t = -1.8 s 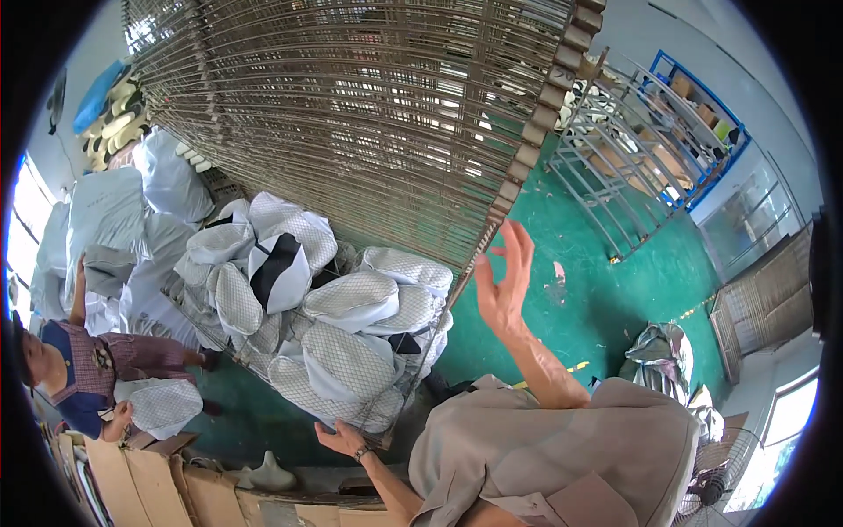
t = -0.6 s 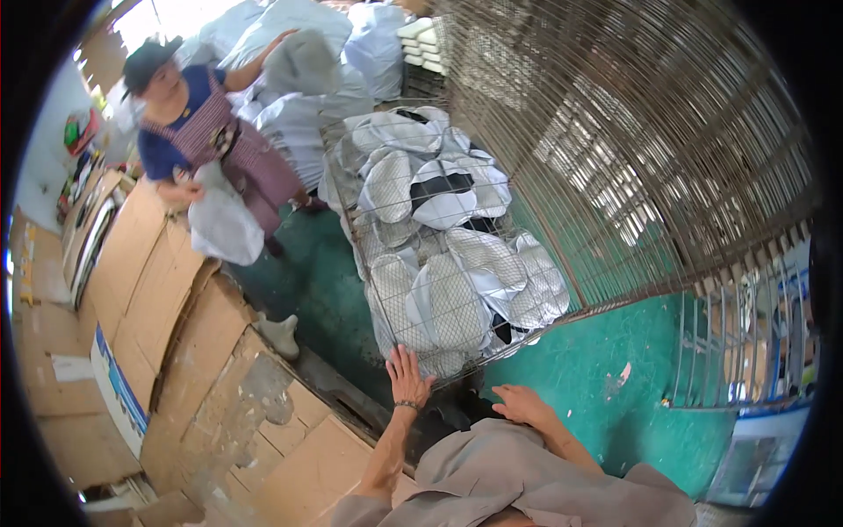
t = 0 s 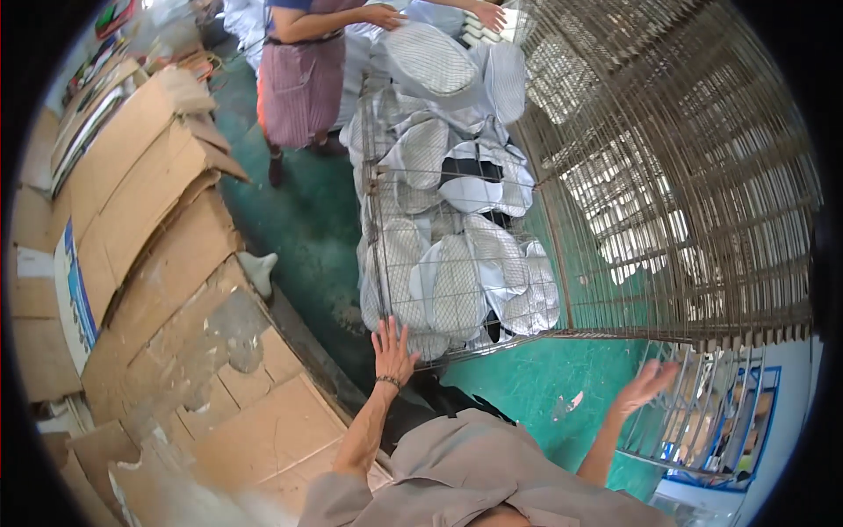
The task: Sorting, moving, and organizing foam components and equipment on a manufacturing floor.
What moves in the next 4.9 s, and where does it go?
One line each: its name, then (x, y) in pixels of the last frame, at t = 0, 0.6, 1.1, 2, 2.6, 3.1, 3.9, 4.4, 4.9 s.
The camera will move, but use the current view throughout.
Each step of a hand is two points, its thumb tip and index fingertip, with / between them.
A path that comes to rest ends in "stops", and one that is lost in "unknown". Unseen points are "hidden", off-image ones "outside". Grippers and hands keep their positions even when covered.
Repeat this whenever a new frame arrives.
large metal wire drying rack: (580, 204) (547, 163) (555, 190) (588, 178) (542, 198) (536, 199) (523, 199) (525, 202) (553, 184)
left hand: (417, 354)/(404, 325) (419, 349)/(401, 322) (414, 347)/(399, 321) (414, 361)/(402, 339) (428, 366)/(414, 341) (420, 361)/(409, 340) (455, 345)/(432, 324) (451, 348)/(427, 327) (424, 348)/(390, 332)
right hand: (652, 362)/(670, 362) (697, 321)/(701, 321) (703, 312)/(705, 333) (701, 329)/(702, 346) (708, 315)/(713, 337) (707, 313)/(704, 329) (725, 311)/(724, 329) (718, 315)/(717, 332) (702, 324)/(698, 328)

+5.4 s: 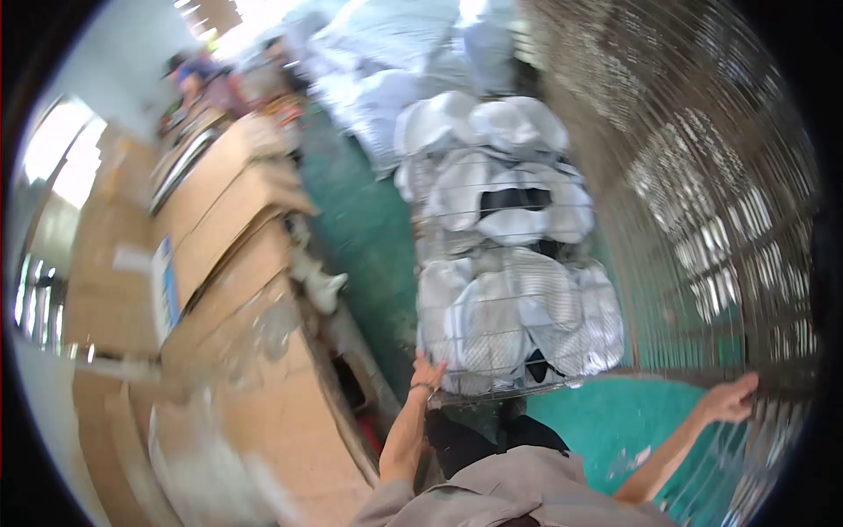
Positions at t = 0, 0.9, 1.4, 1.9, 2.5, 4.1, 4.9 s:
large metal wire drying rack: (626, 217) (668, 242) (662, 230) (655, 259) (642, 256) (649, 260) (802, 330)
left hand: (448, 361)/(418, 349) (441, 385)/(414, 380) (437, 386)/(421, 383) (441, 391)/(429, 390) (458, 392)/(449, 394) (485, 415)/(476, 407) (719, 391)/(723, 380)

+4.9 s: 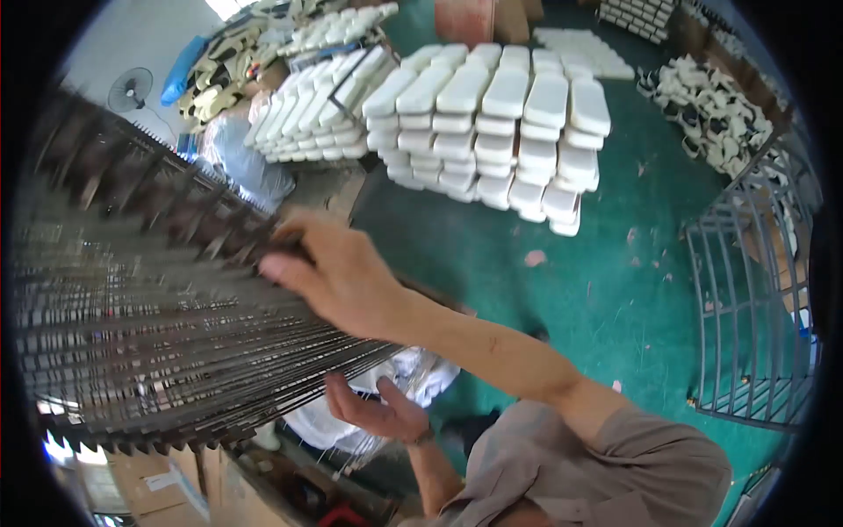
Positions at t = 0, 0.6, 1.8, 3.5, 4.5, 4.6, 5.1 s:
large metal wire drying rack: (184, 310) (238, 382) (238, 382) (173, 202) (227, 221) (230, 222) (227, 231)
left hand: (380, 377)/(334, 377) (348, 280)/(324, 310) (231, 145)/(221, 146) (197, 182)/(183, 178) (268, 211)/(265, 206) (271, 214)/(268, 209) (271, 224)/(269, 218)
right hand: (272, 252)/(292, 240) (371, 227)/(353, 220) (314, 160)/(316, 163) (194, 178)/(192, 185) (220, 206)/(217, 212) (222, 208)/(219, 214) (219, 220)/(217, 224)

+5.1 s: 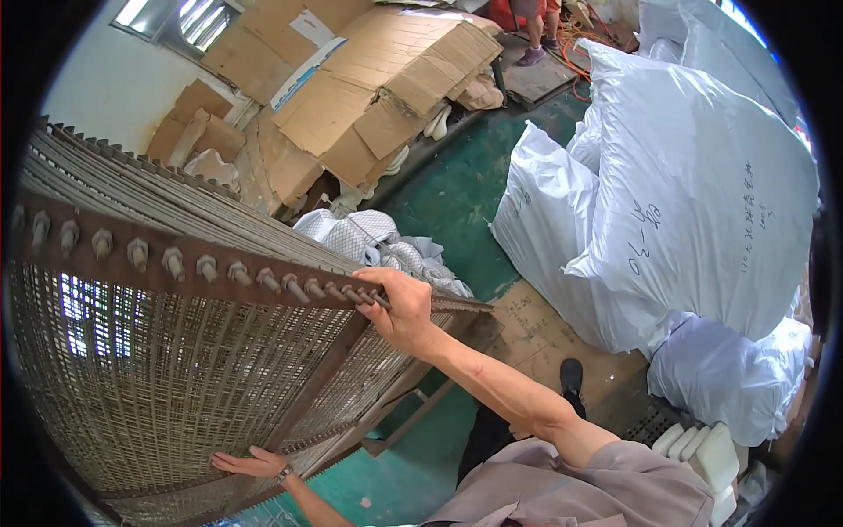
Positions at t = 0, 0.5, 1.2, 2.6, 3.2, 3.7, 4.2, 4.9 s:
large metal wire drying rack: (257, 349) (263, 329) (284, 383) (288, 363) (271, 353) (280, 373) (288, 375) (288, 375)
left hand: (246, 447)/(215, 453) (241, 433)/(208, 435) (219, 463)/(197, 467) (199, 433)/(179, 434) (198, 430)/(177, 431) (205, 409)/(182, 411) (323, 493)/(326, 488) outside
right hand: (355, 302)/(367, 279) (356, 244)/(368, 236) (387, 186)/(390, 193) (302, 216)/(324, 218) (295, 211)/(309, 212) (358, 157)/(352, 138) (406, 223)/(405, 213) (311, 519)/(314, 516)

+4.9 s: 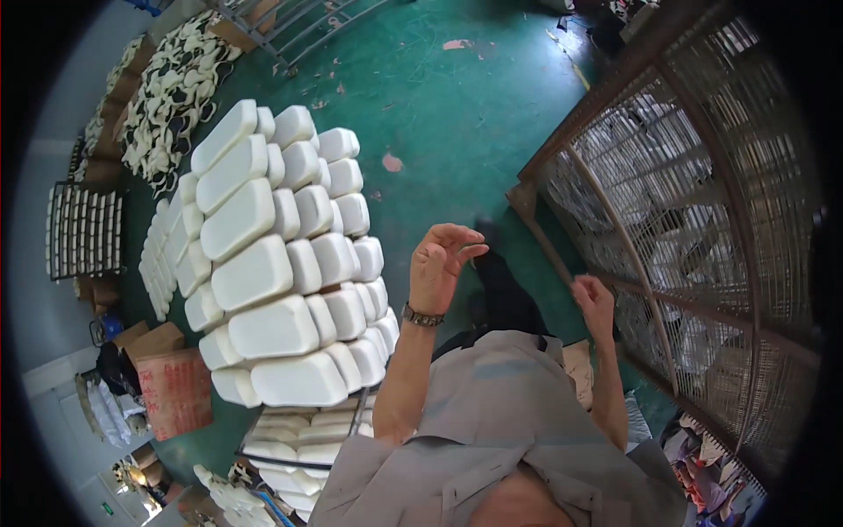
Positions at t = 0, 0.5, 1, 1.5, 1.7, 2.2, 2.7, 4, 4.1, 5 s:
left hand: (433, 250)/(465, 237) (407, 65)/(402, 60) outside outside outside outside (681, 5)/(683, 9) (735, 68)/(736, 75) (734, 65)/(736, 72) (737, 54)/(738, 64)
right hand: (577, 289)/(575, 287) (412, 63)/(414, 53) outside outside outside outside (684, 0)/(687, 2) (736, 58)/(735, 60) stops

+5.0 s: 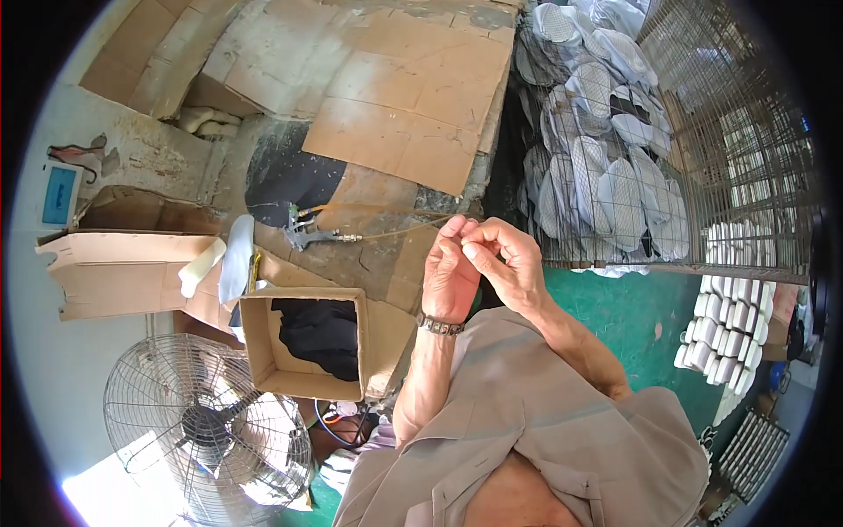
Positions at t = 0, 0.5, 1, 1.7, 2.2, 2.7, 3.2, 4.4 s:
metal spray gun with hoses: (303, 231) (303, 231) (303, 231) (296, 232) (292, 227) (312, 172) (622, 262) (736, 444)
left hand: (444, 245)/(462, 218) (389, 234)/(389, 232) (338, 241)/(342, 252) (352, 238)/(343, 252) (358, 230)/(343, 246) (351, 233)/(341, 240) (512, 254)/(532, 227) (578, 455)/(563, 461)
right hand: (469, 249)/(471, 243) (476, 166)/(475, 175) (368, 105)/(373, 108) (390, 115)/(384, 116) (323, 245)/(317, 230) (341, 187)/(346, 179) (607, 279)/(600, 246) (729, 422)/(733, 414)

